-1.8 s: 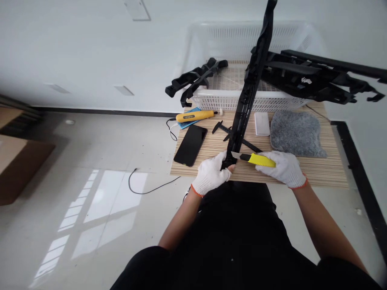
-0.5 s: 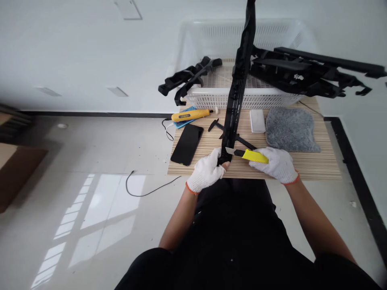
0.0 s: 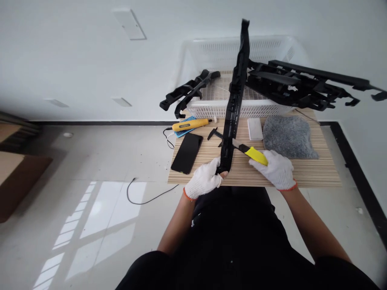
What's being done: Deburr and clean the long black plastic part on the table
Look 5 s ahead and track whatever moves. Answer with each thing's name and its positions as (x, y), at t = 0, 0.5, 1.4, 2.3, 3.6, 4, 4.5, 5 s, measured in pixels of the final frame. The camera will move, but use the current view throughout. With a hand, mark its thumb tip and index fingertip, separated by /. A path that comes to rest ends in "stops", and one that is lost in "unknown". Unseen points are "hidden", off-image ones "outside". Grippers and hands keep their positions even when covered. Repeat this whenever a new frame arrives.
long black plastic part: (236, 98) (209, 113) (233, 113) (224, 132) (225, 144) (222, 142) stops
yellow utility knife: (253, 154) (249, 156) (266, 170) (264, 166) (261, 181) (260, 179) (258, 172) (253, 167)
left hand: (224, 172)/(223, 165) (228, 156)/(223, 144) (236, 154)/(230, 144) (232, 152)/(226, 142) (231, 167)/(228, 154) (228, 162)/(225, 154) (230, 153)/(224, 150) (228, 151)/(225, 145)
right hand: (249, 162)/(258, 154) (248, 165)/(255, 157) (264, 176)/(259, 166) (259, 173)/(256, 163) (261, 178)/(260, 176) (260, 176)/(259, 174) (259, 171)/(257, 168) (256, 164)/(254, 163)

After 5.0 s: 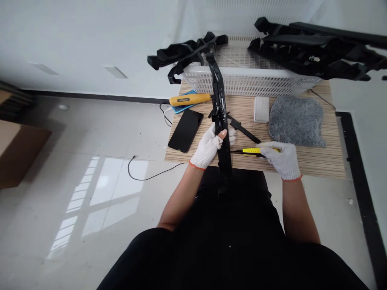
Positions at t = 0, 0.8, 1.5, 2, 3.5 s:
yellow utility knife: (255, 151) (258, 142) (257, 141) (258, 139) (260, 137)
left hand: (230, 129)/(227, 124) (226, 128)/(230, 126) (227, 131)/(231, 126) (228, 130)/(231, 127) (220, 112)/(226, 111)
right hand: (258, 148)/(256, 147) (263, 142)/(261, 143) (261, 142)/(260, 141) (263, 140)/(262, 140) (265, 139)/(264, 139)

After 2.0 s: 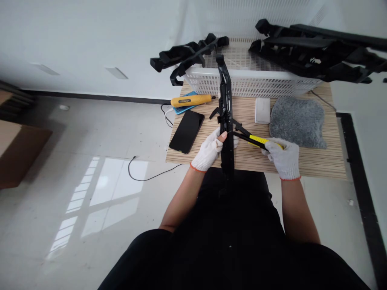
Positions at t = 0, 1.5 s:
left hand: (229, 131)/(232, 129) (222, 114)/(228, 112)

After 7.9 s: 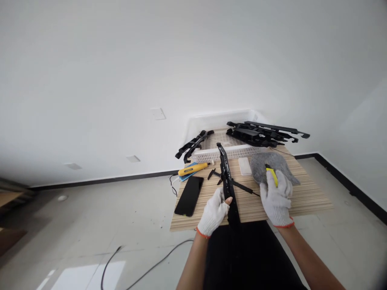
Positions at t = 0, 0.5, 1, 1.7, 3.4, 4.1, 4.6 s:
long black plastic part: (227, 191) (228, 194) (228, 197) (229, 197) (228, 160) (231, 161) (230, 158)
white sanding pad: hidden hidden hidden hidden (270, 168) (264, 185) (258, 199)
right hand: (262, 184)/(268, 173) (258, 193)/(255, 187) (257, 192)/(254, 188) (246, 199)/(242, 196) (285, 173)/(277, 176) unknown

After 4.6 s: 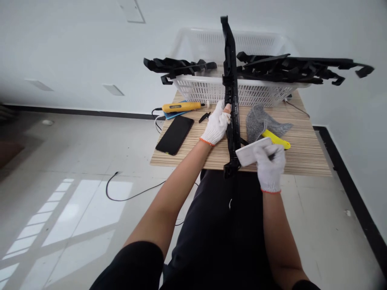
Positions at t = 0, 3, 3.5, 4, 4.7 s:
long black plastic part: (232, 97) (236, 89) (236, 88) (236, 87) (241, 89)
white sanding pad: (254, 151) (244, 152) (238, 152) (243, 152) (234, 156)
left hand: (230, 101)/(228, 110) (241, 123)/(239, 123) (242, 123)/(239, 122) (242, 124)/(237, 123) (241, 122)/(227, 123)
right hand: (252, 150)/(261, 159) (245, 155)/(254, 157) (239, 155)/(247, 156) (240, 157)/(249, 158) (237, 156)/(245, 157)

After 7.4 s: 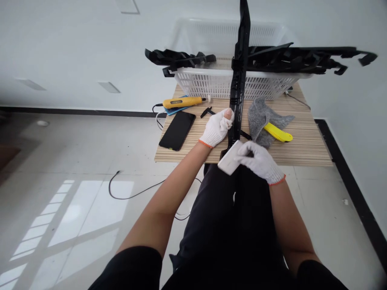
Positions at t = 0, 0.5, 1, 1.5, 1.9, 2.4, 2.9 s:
long black plastic part: (239, 82) (239, 81) (246, 83) (235, 82) (228, 82) (228, 82) (233, 81)
white sanding pad: (232, 157) (231, 155) (236, 145) (234, 155) (247, 145) (246, 146) (240, 149)
right hand: (237, 154)/(245, 154) (236, 152)/(245, 152) (238, 152)/(246, 151) (240, 147)/(253, 155) (244, 144)/(259, 153) stops

